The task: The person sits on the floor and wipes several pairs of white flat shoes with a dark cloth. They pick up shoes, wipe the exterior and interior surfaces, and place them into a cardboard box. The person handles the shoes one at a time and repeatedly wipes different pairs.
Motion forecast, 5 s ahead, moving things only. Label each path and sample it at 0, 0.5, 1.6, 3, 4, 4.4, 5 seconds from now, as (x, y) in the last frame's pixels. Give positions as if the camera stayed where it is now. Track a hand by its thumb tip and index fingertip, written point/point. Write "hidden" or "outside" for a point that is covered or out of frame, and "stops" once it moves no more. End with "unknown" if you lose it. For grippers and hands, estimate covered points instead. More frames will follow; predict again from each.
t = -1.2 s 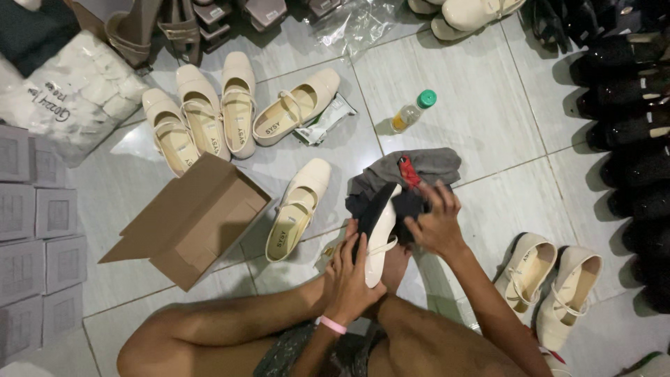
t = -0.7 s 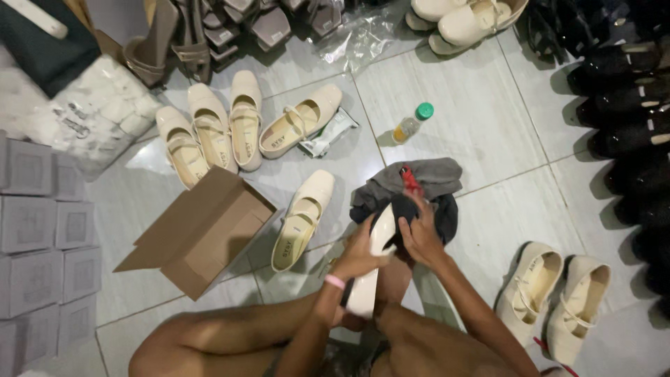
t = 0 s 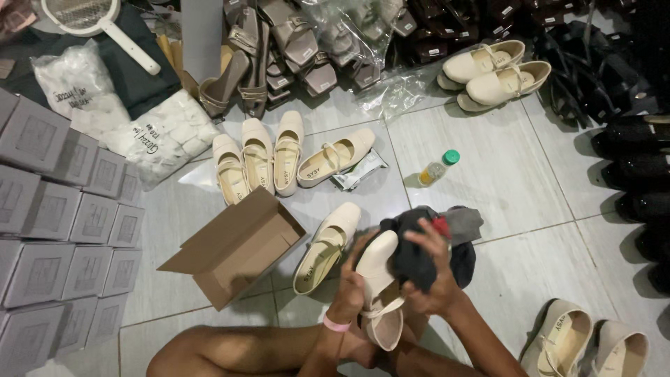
cream flat shoe with strap: (380, 289) (382, 292) (368, 300) (379, 281) (375, 265) (382, 262) (389, 252)
dark grey and black cloth: (429, 247) (432, 245) (426, 244) (422, 256) (422, 262) (432, 258) (438, 263)
left hand: (358, 275)/(378, 232) (363, 267)/(378, 236) (350, 239)/(376, 227) (369, 265)/(357, 248) (363, 250)/(367, 244) (362, 247)/(380, 237) (376, 264)/(404, 250)
right hand: (403, 280)/(417, 241) (396, 272)/(402, 268) (392, 267)/(401, 268) (385, 271)/(398, 247) (417, 339)/(422, 335) (402, 306)/(426, 292) (384, 319)/(398, 310)

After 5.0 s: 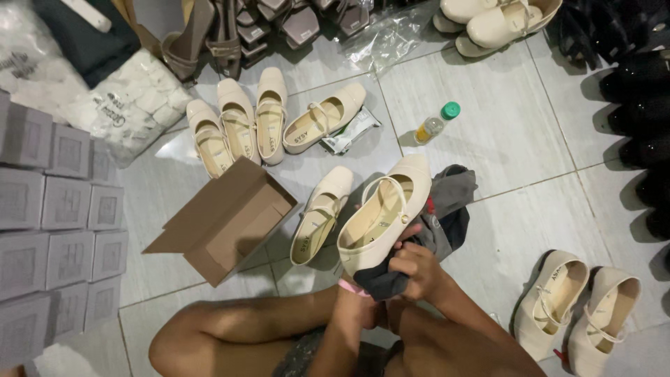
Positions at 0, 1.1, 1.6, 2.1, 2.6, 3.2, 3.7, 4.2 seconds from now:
cream flat shoe with strap: (383, 217) (318, 241) (251, 228) (320, 333) (304, 348) stops
dark grey and black cloth: (434, 225) (430, 240) (419, 287) (476, 229) (424, 216) (431, 215) (440, 213) (443, 209)
small plastic bottle with green cap: (435, 124) (435, 124) (435, 124) (435, 124) (435, 124) (425, 144) (468, 139) (470, 131)
left hand: (369, 230)/(398, 214) (318, 266)/(329, 243) (249, 276)/(245, 247) (293, 295)/(278, 260) (307, 279)/(284, 246) (308, 266)/(283, 234) (305, 285)/(276, 248) outside/(270, 350)
right hand: (380, 285)/(394, 276) (441, 274)/(443, 266) (444, 332)/(447, 303) (518, 186)/(542, 169) (426, 137)/(453, 127) (451, 137)/(472, 127) (508, 142)/(487, 132) (518, 130)/(520, 131)

